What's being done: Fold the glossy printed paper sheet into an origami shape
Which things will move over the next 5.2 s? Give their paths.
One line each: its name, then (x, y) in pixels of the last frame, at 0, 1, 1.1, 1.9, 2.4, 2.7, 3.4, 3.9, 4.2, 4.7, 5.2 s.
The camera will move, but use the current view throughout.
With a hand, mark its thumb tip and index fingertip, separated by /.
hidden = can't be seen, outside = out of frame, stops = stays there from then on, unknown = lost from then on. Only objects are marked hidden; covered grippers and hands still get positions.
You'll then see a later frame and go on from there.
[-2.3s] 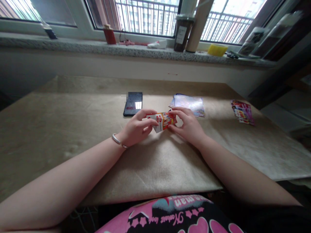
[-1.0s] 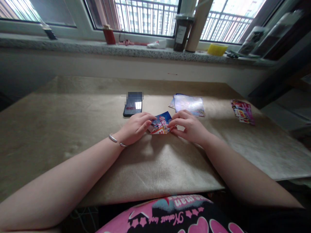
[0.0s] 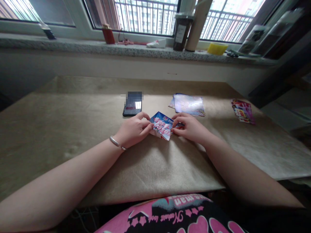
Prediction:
left hand: (153, 125)/(151, 129) (157, 128)/(157, 119) (157, 129)/(158, 119) (155, 130)/(158, 122) (154, 128)/(156, 124) (155, 129)/(155, 123) (156, 128)/(155, 123) (155, 128)/(156, 122) (156, 125)/(156, 121) (156, 125)/(155, 121) (155, 121)/(155, 116)
right hand: (172, 130)/(173, 129) (170, 128)/(168, 115) (170, 128)/(167, 119) (169, 129)/(169, 124) (169, 127)/(168, 124) (169, 126)/(168, 123) (169, 127)/(169, 124) (169, 125)/(169, 122) (169, 123)/(169, 119) (169, 121)/(171, 119) (170, 121)/(168, 118)

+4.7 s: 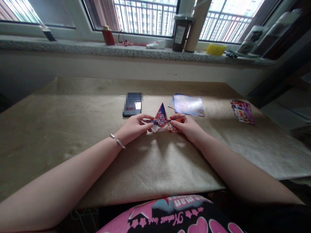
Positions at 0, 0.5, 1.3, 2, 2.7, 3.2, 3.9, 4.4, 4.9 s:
left hand: (155, 125)/(155, 121) (155, 121)/(154, 116) (159, 126)/(155, 110) (159, 120)/(160, 110) (159, 121)/(156, 114) (158, 122)/(154, 111) (158, 119)/(157, 116) (159, 119)/(158, 119) (161, 122)/(160, 120)
right hand: (168, 122)/(171, 119) (169, 121)/(168, 118) (171, 124)/(166, 121) (167, 117)/(167, 115) (168, 117)/(172, 112) (168, 119)/(168, 115) (168, 118)/(171, 119) (167, 118)/(169, 120) (165, 118)/(166, 120)

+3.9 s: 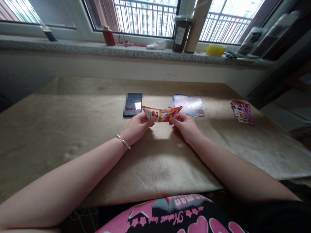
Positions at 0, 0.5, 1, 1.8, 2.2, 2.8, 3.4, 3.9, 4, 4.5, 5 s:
left hand: (159, 120)/(157, 117) (160, 120)/(159, 119) (161, 122)/(161, 121) (160, 127)/(161, 120) (159, 130)/(160, 121) (161, 129)/(161, 124) (160, 131)/(161, 120) (162, 122)/(160, 124) (161, 119)/(158, 123) (162, 123)/(161, 121) (160, 121)/(156, 121)
right hand: (168, 119)/(171, 119) (167, 118)/(169, 121) (165, 119)/(166, 121) (159, 127)/(162, 122) (158, 128)/(158, 122) (159, 128)/(159, 123) (158, 130)/(158, 123) (160, 122)/(160, 123) (160, 123)/(160, 124) (162, 120)/(164, 123) (164, 121)/(164, 120)

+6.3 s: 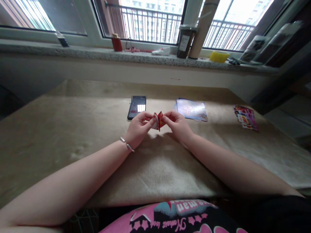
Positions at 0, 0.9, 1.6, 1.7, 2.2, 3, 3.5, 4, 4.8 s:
glossy red and blue printed origami paper: (158, 121) (164, 119) (163, 117) (163, 117) (164, 118) (165, 114) (165, 109) (163, 108) (158, 107)
left hand: (158, 119)/(153, 119) (164, 112)/(160, 113) (166, 113)/(162, 112) (165, 112)/(161, 113) (166, 111)/(162, 110) (166, 119)/(165, 108) (166, 118)/(164, 111) (165, 118)/(163, 110) (162, 111)/(157, 104)
right hand: (161, 117)/(162, 119) (164, 110)/(166, 112) (163, 111)/(164, 113) (161, 112)/(164, 113) (164, 110)/(166, 112) (163, 112)/(165, 110) (163, 114)/(166, 112) (161, 117)/(164, 112) (162, 113)/(167, 112)

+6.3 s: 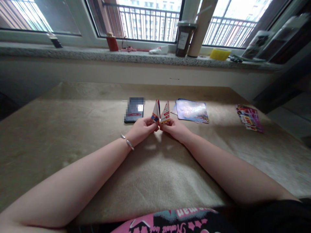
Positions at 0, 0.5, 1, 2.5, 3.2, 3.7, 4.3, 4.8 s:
glossy red and blue printed origami paper: (161, 114) (160, 113) (159, 115) (159, 123) (159, 128) (159, 127) (159, 124) (161, 120)
left hand: (163, 125)/(160, 126) (163, 126)/(160, 127) (160, 120)/(158, 124) (160, 121)/(156, 118) (162, 121)/(157, 121) (163, 123)/(158, 121) (161, 126)/(161, 115) (163, 129)/(161, 109)
right hand: (158, 127)/(157, 124) (157, 125)/(158, 124) (161, 119)/(162, 123) (160, 119)/(162, 120) (160, 121)/(161, 121) (157, 122)/(160, 123) (158, 123)/(161, 124) (162, 118)/(163, 121)

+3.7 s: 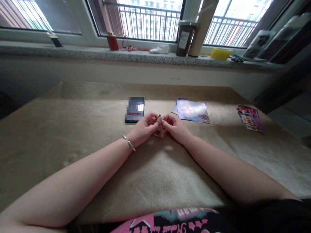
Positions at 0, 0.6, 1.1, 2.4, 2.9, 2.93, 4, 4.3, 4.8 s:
glossy red and blue printed origami paper: (160, 126) (160, 123) (162, 119) (161, 120) (160, 121) (160, 121) (160, 125) stops
left hand: (164, 123)/(159, 120) (162, 126)/(162, 115) (164, 129)/(162, 109) (162, 125)/(160, 110) (160, 125)/(160, 115) (160, 125)/(160, 115) (159, 130)/(161, 128) stops
right hand: (158, 122)/(161, 123) (159, 122)/(161, 124) (163, 118)/(164, 121) (160, 121)/(164, 119) (160, 123)/(163, 119) (160, 123)/(163, 119) (164, 128)/(163, 130) (163, 133)/(160, 135) (165, 135)/(163, 138)

